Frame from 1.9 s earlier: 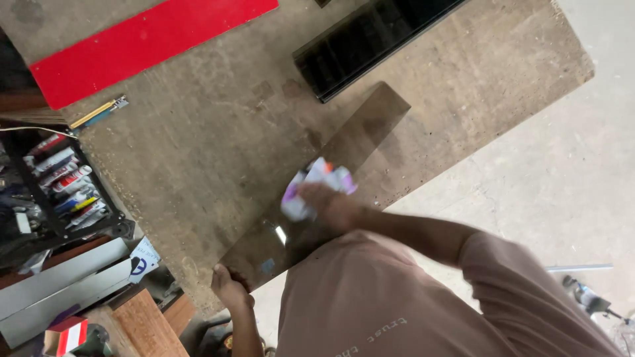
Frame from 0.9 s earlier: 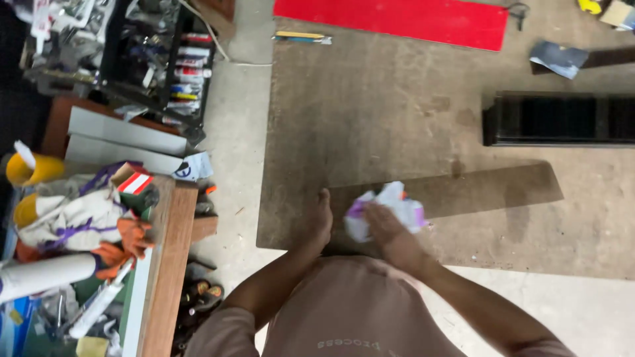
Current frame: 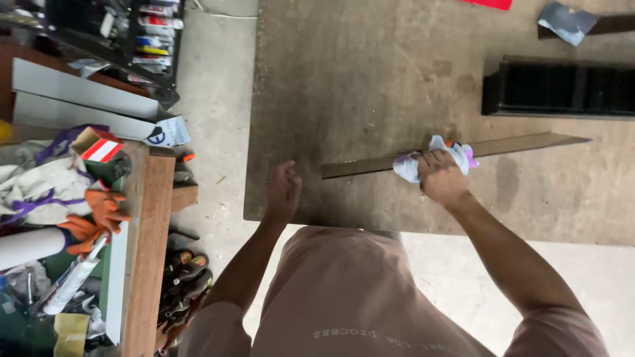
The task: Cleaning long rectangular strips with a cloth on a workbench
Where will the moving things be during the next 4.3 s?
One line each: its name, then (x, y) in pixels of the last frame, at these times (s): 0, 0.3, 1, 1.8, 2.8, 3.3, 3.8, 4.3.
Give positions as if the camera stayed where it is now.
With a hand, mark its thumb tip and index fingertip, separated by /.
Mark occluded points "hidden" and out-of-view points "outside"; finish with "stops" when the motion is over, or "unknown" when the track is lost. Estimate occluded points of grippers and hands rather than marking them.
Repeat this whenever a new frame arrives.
long tinted glass strip: (451, 154) (451, 151) (449, 147) (436, 164) (448, 169) (431, 161) (448, 178) (416, 174)
white and purple cloth: (435, 161) (438, 153) (379, 154) (547, 152) (556, 159) outside (551, 177) (536, 196)
left hand: (296, 176)/(295, 161) (331, 172)/(334, 158) (330, 166)/(326, 163) (323, 176)/(328, 169) (439, 178)/(424, 167) (433, 165)/(418, 158) (428, 176)/(404, 173) (444, 170)/(429, 170)
right hand: (422, 168)/(419, 161) (423, 169)/(421, 156) (361, 167)/(362, 157) (530, 154)/(526, 152) (535, 159)/(536, 163) outside (561, 163)/(551, 177) (556, 177)/(556, 174)

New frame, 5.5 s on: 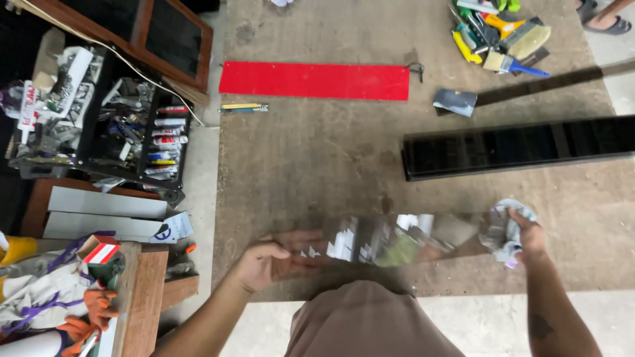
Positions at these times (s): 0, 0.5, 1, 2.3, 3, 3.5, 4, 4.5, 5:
long tinted glass strip: (382, 241) (380, 257) (378, 245) (384, 233) (376, 231) (381, 241) (388, 237) (385, 231) (380, 236)
white and purple cloth: (506, 231) (502, 239) (462, 218) (423, 226) (308, 251) (376, 222) (356, 236) (517, 226) (508, 222)
left hand: (293, 253)/(318, 234) (297, 264)/(324, 246) (272, 228)/(306, 244) (272, 211)/(295, 228) (267, 214)/(303, 217) (256, 225)/(304, 233) (256, 218)/(305, 226) (286, 220)/(302, 226) (279, 231)/(296, 236)
right hand: (509, 207)/(505, 207) (497, 245)/(498, 242) (447, 223)/(447, 210) (418, 243)/(416, 224) (291, 282)/(286, 252) (349, 253)/(347, 243) (369, 239)/(373, 230) (505, 220)/(515, 212) (424, 236)/(423, 242)

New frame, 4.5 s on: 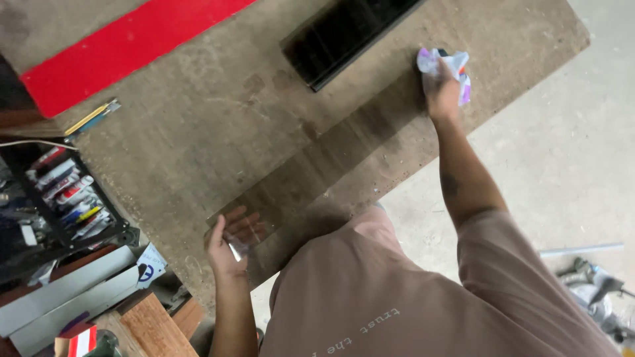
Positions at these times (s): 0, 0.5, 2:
long tinted glass strip: (327, 161) (322, 172) outside
left hand: (223, 216)/(245, 209) (225, 230)/(246, 222) (274, 57)/(288, 61)
right hand: (431, 76)/(436, 61) (363, 145)/(364, 151) outside

